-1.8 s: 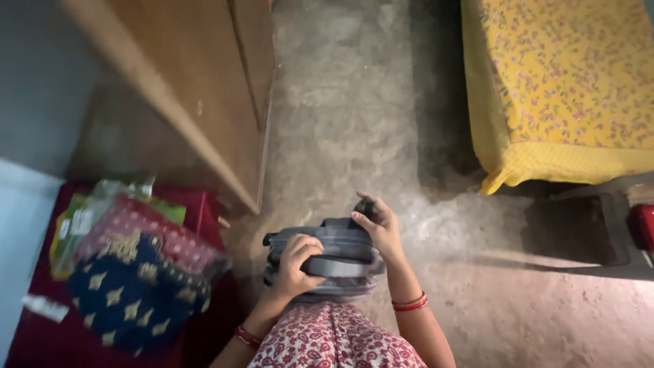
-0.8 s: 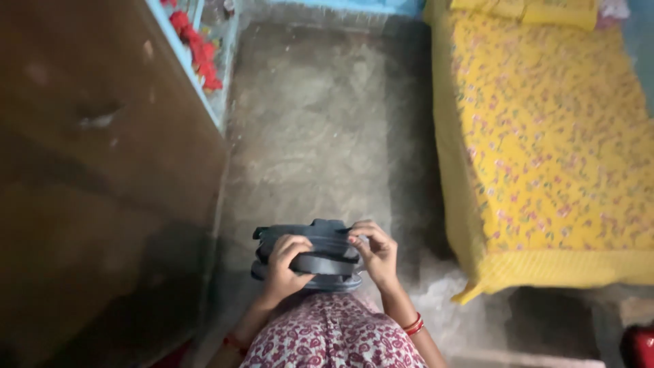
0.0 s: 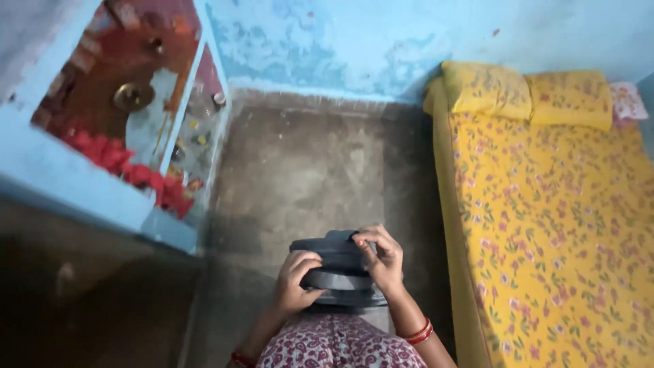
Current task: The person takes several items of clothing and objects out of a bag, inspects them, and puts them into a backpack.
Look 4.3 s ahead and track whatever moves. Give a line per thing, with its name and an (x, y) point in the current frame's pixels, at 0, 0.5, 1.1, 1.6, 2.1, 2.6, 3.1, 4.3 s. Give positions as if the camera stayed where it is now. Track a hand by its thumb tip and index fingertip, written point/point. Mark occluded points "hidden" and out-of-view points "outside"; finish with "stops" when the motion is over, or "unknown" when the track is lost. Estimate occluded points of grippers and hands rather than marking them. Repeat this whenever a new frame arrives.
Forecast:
gray backpack: (335, 270) (328, 124) outside outside outside outside outside outside
left hand: (325, 286)/(318, 264) (326, 140)/(325, 116) outside outside outside outside outside outside
right hand: (356, 241)/(355, 239) (352, 101)/(351, 95) outside outside outside outside outside outside

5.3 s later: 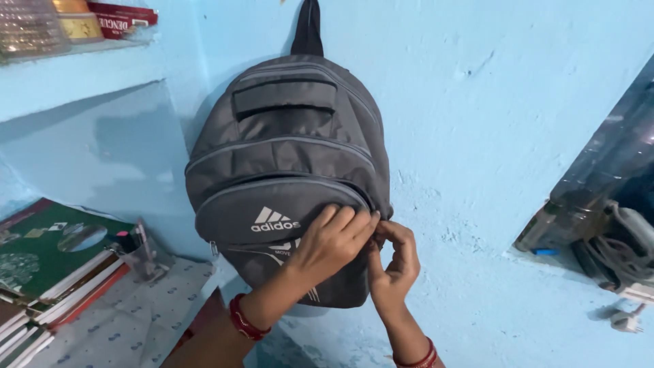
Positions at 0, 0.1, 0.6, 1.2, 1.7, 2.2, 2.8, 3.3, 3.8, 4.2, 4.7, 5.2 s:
gray backpack: (289, 179) (290, 178) (283, 174) (285, 177) (291, 173) (296, 170) (304, 170) (310, 172) (314, 171) (313, 169) (328, 172) (332, 171)
left hand: (362, 230)/(374, 209) (364, 230)/(374, 211) (364, 229)/(372, 212) (358, 191)/(354, 184) (361, 183)/(358, 179) (342, 172)/(334, 171) (311, 168)/(302, 166) (263, 172)/(256, 172) (258, 181)/(247, 178) (242, 189)/(234, 188) (224, 234)/(221, 238) (229, 255)/(225, 253)
right hand: (371, 240)/(382, 225) (369, 241)/(383, 225) (361, 233)/(382, 218) (370, 223)/(378, 225) (363, 202)/(376, 183) (364, 191)/(369, 181) (323, 185)/(320, 164) (339, 181)/(330, 171) (268, 186)/(259, 165) (263, 190)/(266, 183) (289, 174)/(291, 173) (278, 182)/(282, 177)

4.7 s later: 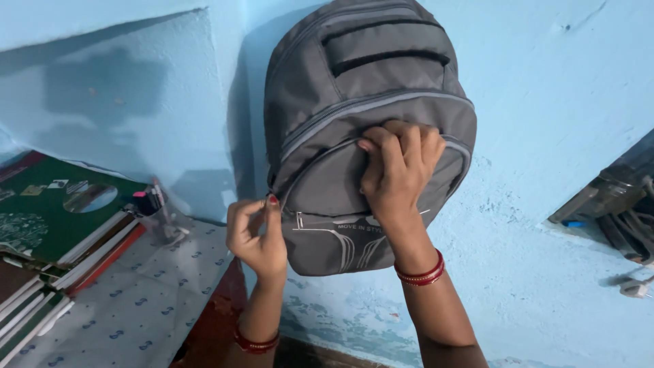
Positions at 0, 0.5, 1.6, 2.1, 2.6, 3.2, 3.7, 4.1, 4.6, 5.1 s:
gray backpack: (366, 135) (366, 133) (329, 152) stops
left hand: (273, 199)/(269, 203) (265, 220)/(260, 218) (366, 234)/(352, 206) (385, 291)/(376, 270) outside outside outside outside unknown
right hand: (363, 135)/(369, 133) (347, 144)/(355, 138) (464, 351)/(473, 355) outside outside outside outside outside unknown

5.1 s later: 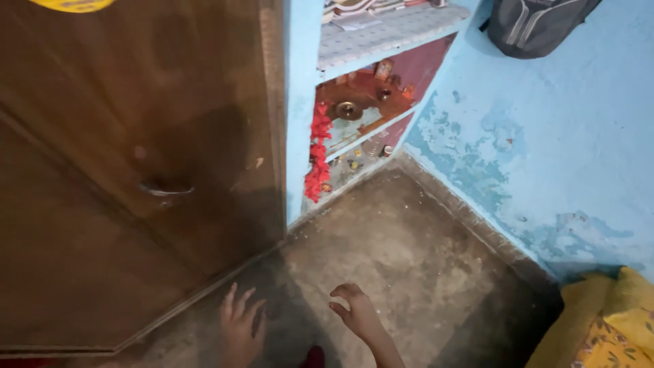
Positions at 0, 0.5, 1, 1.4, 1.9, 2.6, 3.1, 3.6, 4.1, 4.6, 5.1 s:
left hand: (262, 314)/(261, 301) outside outside outside outside outside outside outside outside outside outside
right hand: (330, 306)/(332, 296) (216, 327)/(220, 317) outside outside outside outside outside outside outside outside outside

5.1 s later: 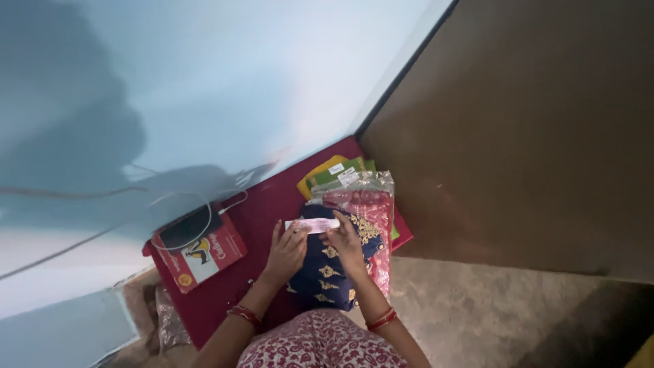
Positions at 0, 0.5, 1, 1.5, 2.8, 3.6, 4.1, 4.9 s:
small white tube: (313, 225) (318, 251) (289, 302) (230, 299) (265, 289) (215, 266) (201, 267) (201, 267)
left hand: (305, 244)/(305, 233) (268, 277)/(266, 262) (297, 295)/(295, 276) (240, 297)/(233, 285) (261, 293)/(265, 277) (213, 274)/(210, 254) (262, 288)/(264, 268) (302, 266)/(298, 253)
right hand: (328, 232)/(333, 215) (333, 254)/(335, 243) (294, 292)/(295, 269) (293, 304)/(290, 295) (293, 308)/(291, 300) (290, 319)/(290, 312) (332, 276)/(356, 269) (344, 275)/(353, 272)

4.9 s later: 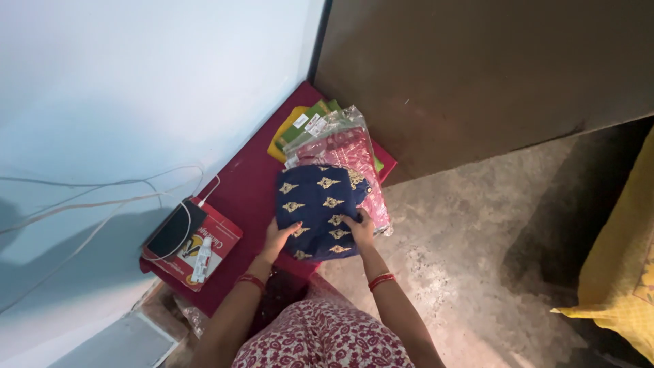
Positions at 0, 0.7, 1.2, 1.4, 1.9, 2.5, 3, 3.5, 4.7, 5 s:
navy garment with gold embroidery: (319, 211) (276, 255) (276, 260) (275, 257) (267, 287) stops
pink patterned clothing in clear plastic packet: (345, 164) (345, 164) (334, 181) (333, 184) (280, 218) (275, 235) stops
folded green and yellow garments: (301, 127) (301, 127) (301, 127) (301, 127) (301, 127) (323, 151) (310, 149) (297, 165) (296, 230) (300, 227)
left hand: (298, 224)/(290, 214) (262, 273)/(245, 266) (263, 273)/(240, 265) (261, 272)/(236, 257) (276, 233)/(257, 216) (291, 248)/(289, 235) (289, 234)/(283, 222) (274, 200)/(281, 200) (277, 261)/(257, 226) (260, 248)/(243, 216)
right hand: (341, 217)/(349, 213) (317, 237)/(322, 229) (356, 197)/(381, 179) (350, 201)/(365, 192) (285, 252)/(286, 230) (347, 181)/(361, 177) (324, 189)/(331, 181) (324, 205)/(329, 192) (333, 259)/(334, 226) (353, 236)/(342, 222)

